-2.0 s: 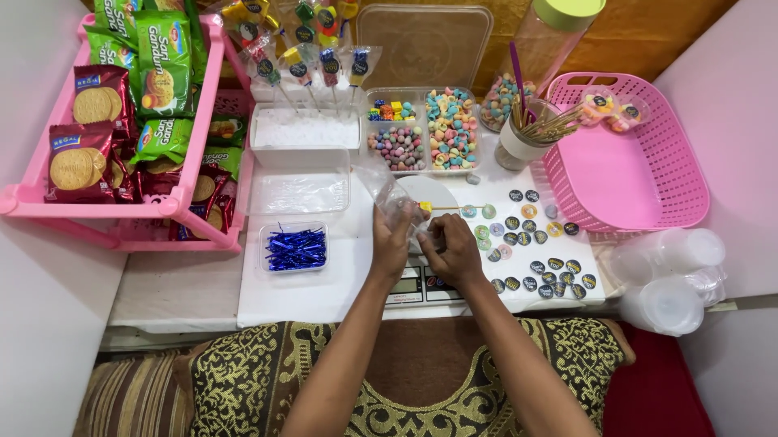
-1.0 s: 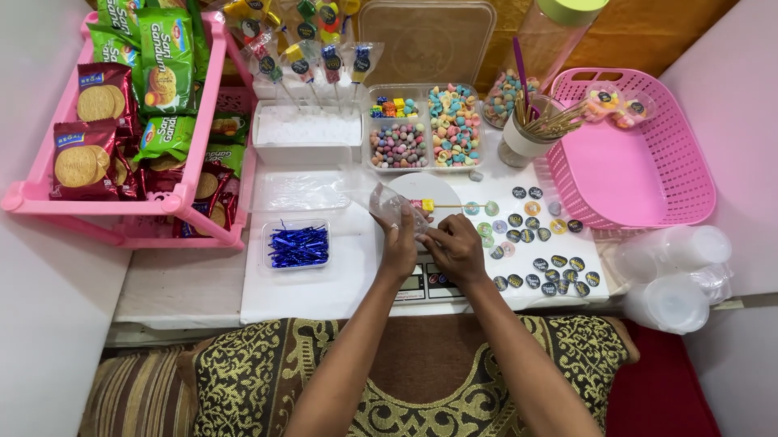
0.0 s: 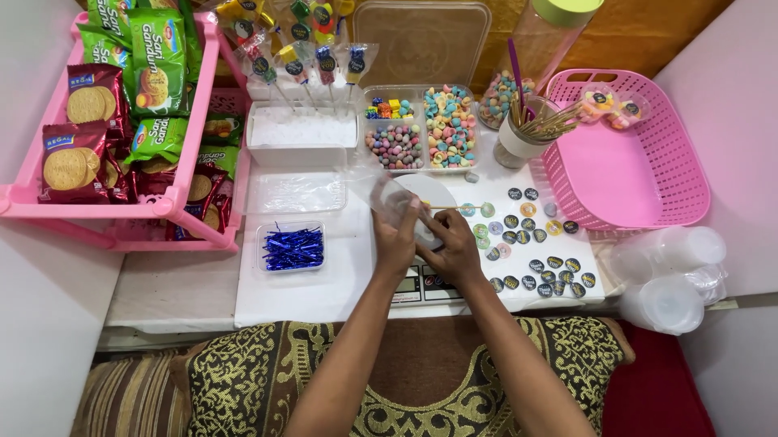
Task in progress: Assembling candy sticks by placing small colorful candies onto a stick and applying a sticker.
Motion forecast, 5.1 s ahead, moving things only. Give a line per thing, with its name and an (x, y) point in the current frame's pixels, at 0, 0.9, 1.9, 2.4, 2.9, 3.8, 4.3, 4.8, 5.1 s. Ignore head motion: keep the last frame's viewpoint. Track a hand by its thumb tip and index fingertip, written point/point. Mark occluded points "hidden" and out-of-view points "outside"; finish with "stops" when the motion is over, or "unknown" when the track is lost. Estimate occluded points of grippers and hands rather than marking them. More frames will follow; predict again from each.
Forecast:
colorful candy stick: (424, 205) (423, 208) (426, 209) (426, 202) (415, 188) stops
small clear plastic bag: (391, 200) (362, 174) (353, 160) (395, 186) (400, 180) (417, 176) stops
left hand: (418, 202)/(386, 174) (383, 178)/(355, 160) (389, 171)/(370, 158) (421, 189)/(412, 172) (428, 192)/(429, 172) (450, 206)/(457, 186) (447, 206)/(457, 189) (438, 202)/(449, 183) (430, 188)/(438, 192)
right hand: (410, 239)/(418, 213) (430, 217)/(435, 210) (428, 215)/(434, 202) (433, 215)/(444, 196) (448, 215)/(451, 208) (453, 220)/(454, 212) (447, 220)/(451, 212) (447, 215)/(441, 227) (447, 216)/(445, 224)

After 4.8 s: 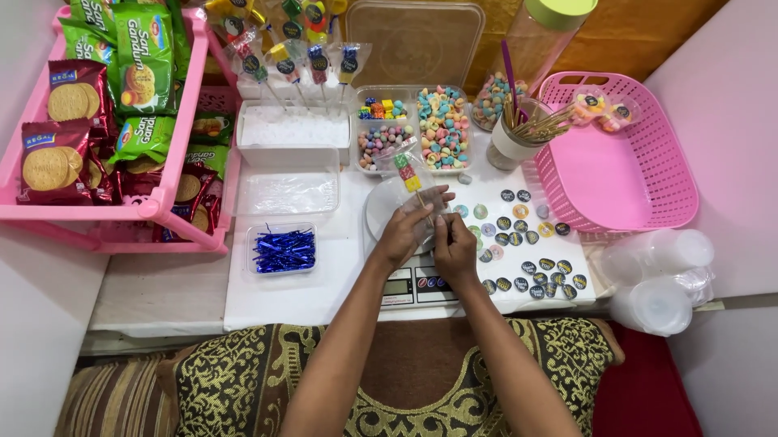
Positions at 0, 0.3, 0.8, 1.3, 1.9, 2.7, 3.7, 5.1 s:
colorful candy stick: (413, 185) (412, 186) (421, 191) (429, 196) (434, 200) (441, 205) (425, 189) (401, 178)
small clear plastic bag: (410, 180) (408, 181) (418, 187) (427, 192) (433, 193) (442, 197) (423, 183) (399, 176)
left hand: (431, 206)/(443, 186) (423, 191)/(431, 195) (434, 196)/(429, 203) (440, 204)/(432, 213) (450, 211)/(442, 209) (447, 217)/(443, 210) (428, 202)/(418, 195) (412, 183)/(417, 190)
right hand: (441, 218)/(434, 230) (440, 219)/(438, 227) (452, 223)/(451, 215) (448, 224)/(459, 204) (449, 217)/(446, 203) (441, 221)/(440, 217) (431, 208)/(429, 199) (426, 211)/(439, 234)

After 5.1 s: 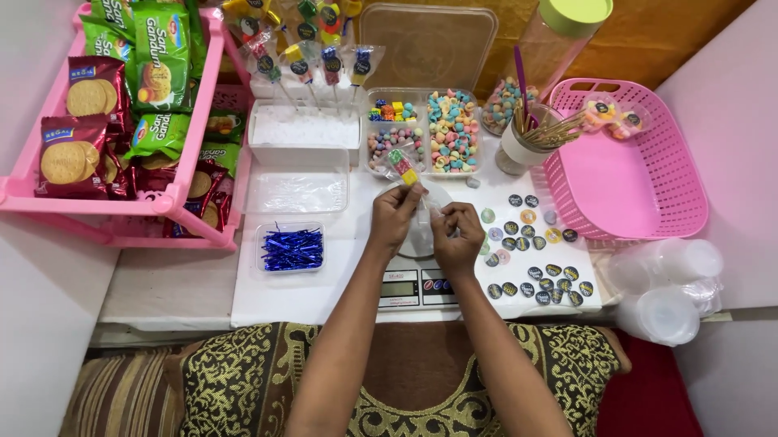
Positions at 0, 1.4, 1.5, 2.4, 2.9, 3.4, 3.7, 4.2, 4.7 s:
right hand: (435, 211)/(447, 235) (435, 208)/(433, 205) (432, 207)/(437, 200) (431, 208)/(431, 211) (432, 207)/(434, 209) (437, 218)/(441, 198) (447, 220)/(453, 216) (299, 245)/(294, 236) (298, 245)/(295, 235)

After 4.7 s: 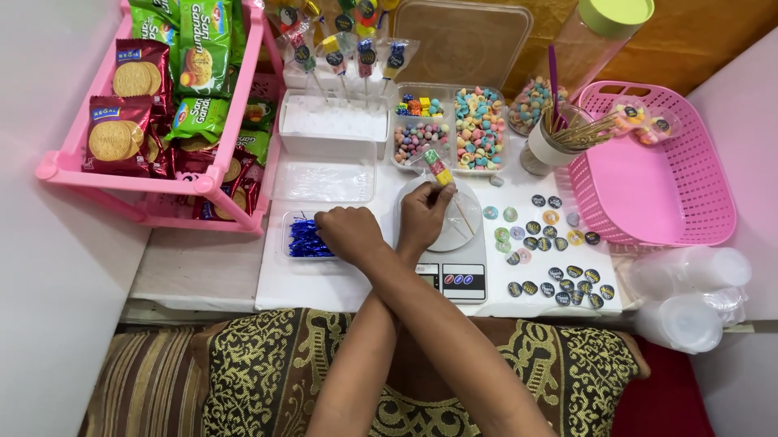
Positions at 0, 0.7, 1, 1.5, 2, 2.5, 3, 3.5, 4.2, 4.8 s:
small clear plastic bag: (441, 175) (440, 175) (438, 169) (452, 176) (453, 173) (453, 173) (453, 170) (454, 171) (447, 163) (462, 163)
blue twist tie: hidden (307, 206) (374, 190) (452, 189) (446, 188) (444, 186) (442, 185) (441, 187) (436, 182) (438, 181)
left hand: (453, 187)/(451, 195) (451, 187)/(451, 194) (445, 185)/(447, 197) (465, 190)/(460, 198) (461, 186)/(464, 193) (455, 188)/(462, 192) (451, 186)/(460, 187) (453, 185)/(463, 188) (452, 179)/(444, 175) (448, 180)/(449, 174)
right hand: (326, 232)/(323, 222) (320, 216)/(318, 209) (390, 197)/(383, 191) (474, 189)/(469, 159) (465, 187)/(466, 167) (465, 189)/(464, 166) (463, 183)/(478, 170) (461, 184)/(460, 179) (457, 181)/(457, 173) (454, 182)/(453, 177)

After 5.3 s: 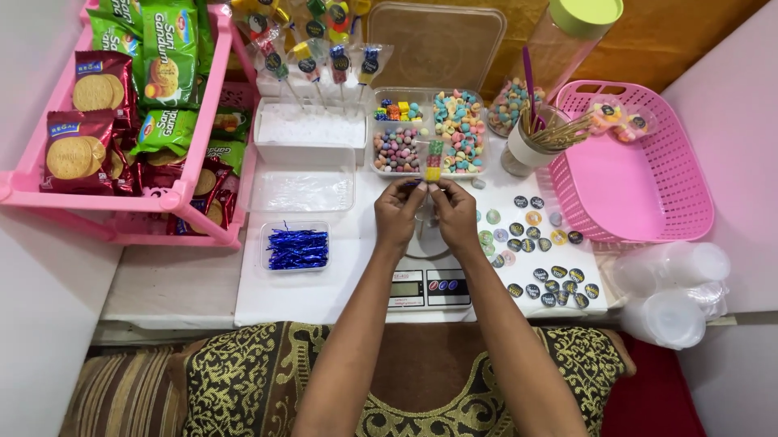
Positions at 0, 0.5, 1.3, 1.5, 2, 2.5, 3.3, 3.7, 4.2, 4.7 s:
blue twist tie: (416, 187) (410, 191) (417, 198) (413, 200) (424, 198) (428, 188) (437, 188) hidden hidden hidden
right hand: (431, 187)/(423, 183) (429, 186)/(423, 186) (437, 191)/(432, 191) (435, 190)/(430, 193) (444, 188)/(433, 189) (447, 188)/(435, 191) (444, 188)/(434, 189) (434, 187)/(436, 183) (433, 193)/(423, 193) (481, 193)/(484, 193)

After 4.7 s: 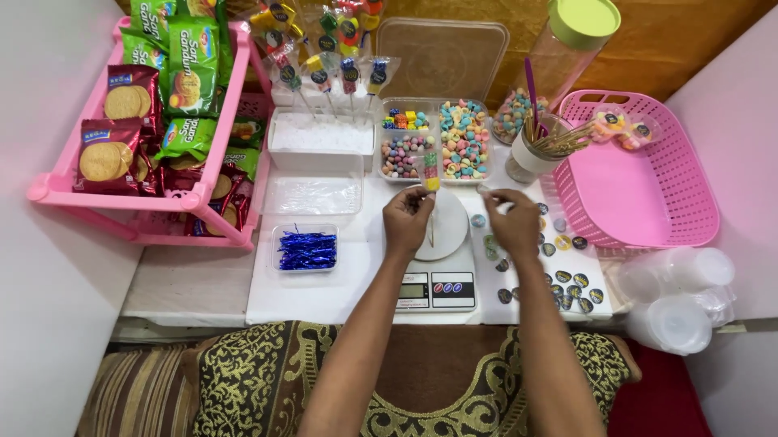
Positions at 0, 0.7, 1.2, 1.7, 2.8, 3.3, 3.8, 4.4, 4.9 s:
colorful candy stick: (432, 186) (434, 186) (434, 188) (436, 196) (436, 207) (440, 203) (380, 147) (265, 97) (263, 98)
small clear plastic bag: (430, 175) (433, 175) (432, 177) (433, 185) (436, 196) (441, 192) (384, 134) (263, 83) (261, 82)
round black sticker: (519, 232) (519, 233) (506, 211) (433, 185) (434, 197) (438, 191) (383, 135) (268, 84) (266, 85)
left hand: (432, 196)/(428, 192) (436, 199)/(432, 194) (436, 200)/(426, 180) (443, 208)/(439, 190) (434, 191)/(434, 216) (445, 203)/(444, 209) (385, 159)/(382, 144) (274, 101)/(273, 84) (275, 104)/(271, 89)
right hand: (485, 197)/(488, 197) (524, 230)/(524, 230) (507, 208)/(512, 208) (447, 179)/(450, 170) (441, 187)/(453, 171) (460, 182)/(452, 170) (477, 183)/(446, 180) (456, 192)/(436, 204) (451, 193)/(436, 207)

